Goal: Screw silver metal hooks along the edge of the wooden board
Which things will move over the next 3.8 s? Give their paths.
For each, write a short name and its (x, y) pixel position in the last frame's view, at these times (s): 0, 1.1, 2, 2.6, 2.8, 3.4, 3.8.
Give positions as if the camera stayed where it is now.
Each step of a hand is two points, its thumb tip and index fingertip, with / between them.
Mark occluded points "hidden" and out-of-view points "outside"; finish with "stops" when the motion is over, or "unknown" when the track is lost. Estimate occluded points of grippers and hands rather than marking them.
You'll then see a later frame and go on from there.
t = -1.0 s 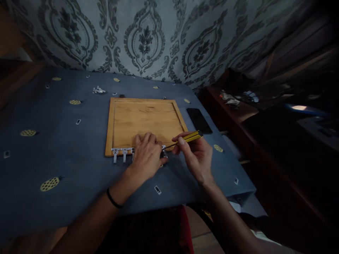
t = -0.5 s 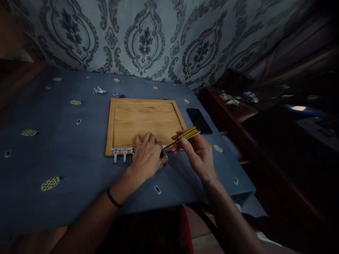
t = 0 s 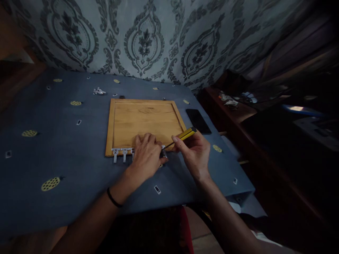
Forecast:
yellow and black screwdriver: (180, 138) (183, 140) (188, 140) (184, 140) (182, 139) (181, 139) (190, 139)
right hand: (169, 135)/(178, 139) (171, 139)/(178, 136) (181, 137)/(182, 139) (176, 138)/(179, 139) (170, 141)/(173, 137) (172, 139)/(176, 142) (185, 135)/(185, 136)

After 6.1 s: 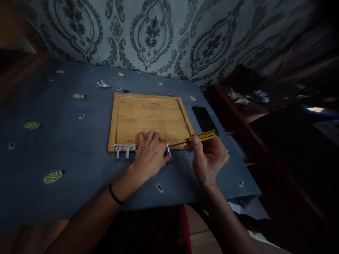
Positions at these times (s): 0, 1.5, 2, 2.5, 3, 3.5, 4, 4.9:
yellow and black screwdriver: (195, 139) (217, 136) (195, 139) (192, 139) (190, 139) (188, 137) (198, 141) (192, 139)
right hand: (191, 135)/(193, 141) (218, 130)/(210, 133) (190, 134)/(190, 136) (185, 136)/(186, 137) (183, 138)/(182, 132) (180, 132)/(185, 140) (194, 134)/(193, 140) (183, 136)/(186, 138)

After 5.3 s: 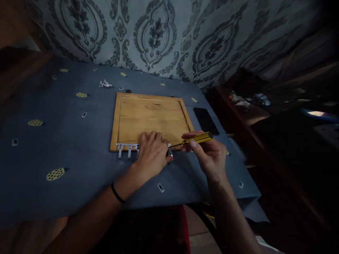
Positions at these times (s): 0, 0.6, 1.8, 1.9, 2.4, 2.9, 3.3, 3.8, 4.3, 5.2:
yellow and black screwdriver: (193, 140) (218, 139) (192, 139) (193, 141) (190, 139) (198, 139) (194, 139) stops
right hand: (188, 140)/(184, 137) (219, 136)/(208, 136) (185, 137)/(184, 135) (186, 139)/(184, 131) (182, 134)/(183, 139) (194, 132)/(191, 136) (188, 134)/(185, 138) (186, 138)/(182, 140) (185, 135)/(183, 138) (188, 136)/(185, 139)

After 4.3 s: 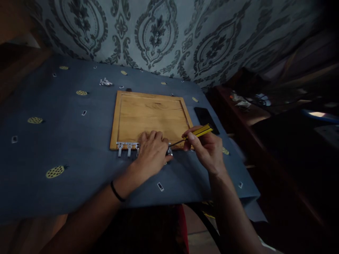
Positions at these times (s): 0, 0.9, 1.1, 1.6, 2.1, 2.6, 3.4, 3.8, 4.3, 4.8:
right hand: (185, 134)/(183, 138) (188, 135)/(186, 138) (189, 134)/(186, 137) (192, 132)/(188, 135) (193, 132)/(188, 136) (187, 134)/(185, 137) (179, 137)/(180, 139) (190, 138)/(187, 143) (192, 138)/(189, 141) (186, 139)/(185, 141)

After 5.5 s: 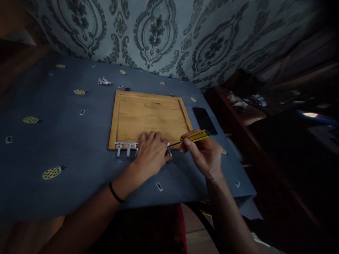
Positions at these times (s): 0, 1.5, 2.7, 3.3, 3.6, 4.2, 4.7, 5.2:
yellow and black screwdriver: (190, 139) (191, 141) (207, 142) (198, 140) stops
right hand: (182, 139)/(180, 140) (201, 123)/(197, 148) (225, 128)/(215, 137) (209, 126)/(202, 138) (201, 125)/(193, 131) (203, 124)/(198, 125) (196, 123)/(190, 121) (198, 123)/(192, 123)

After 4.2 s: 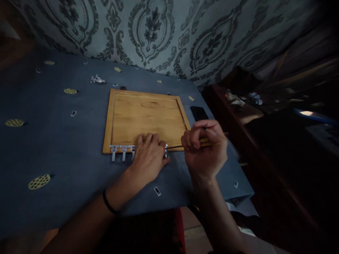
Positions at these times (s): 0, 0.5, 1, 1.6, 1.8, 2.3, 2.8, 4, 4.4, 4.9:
yellow and black screwdriver: (196, 144) (193, 145) (195, 145) (193, 144) (193, 144) (211, 148) (202, 147) (222, 148) (217, 154) (224, 162)
right hand: (203, 127)/(197, 127) (195, 126)/(188, 124) (197, 126)/(191, 126) (197, 121)/(190, 118) (194, 121)/(188, 117) (224, 129)/(223, 129) (211, 126)/(207, 126) (236, 128)/(237, 131) (225, 136)/(219, 138) (232, 142)/(229, 142)

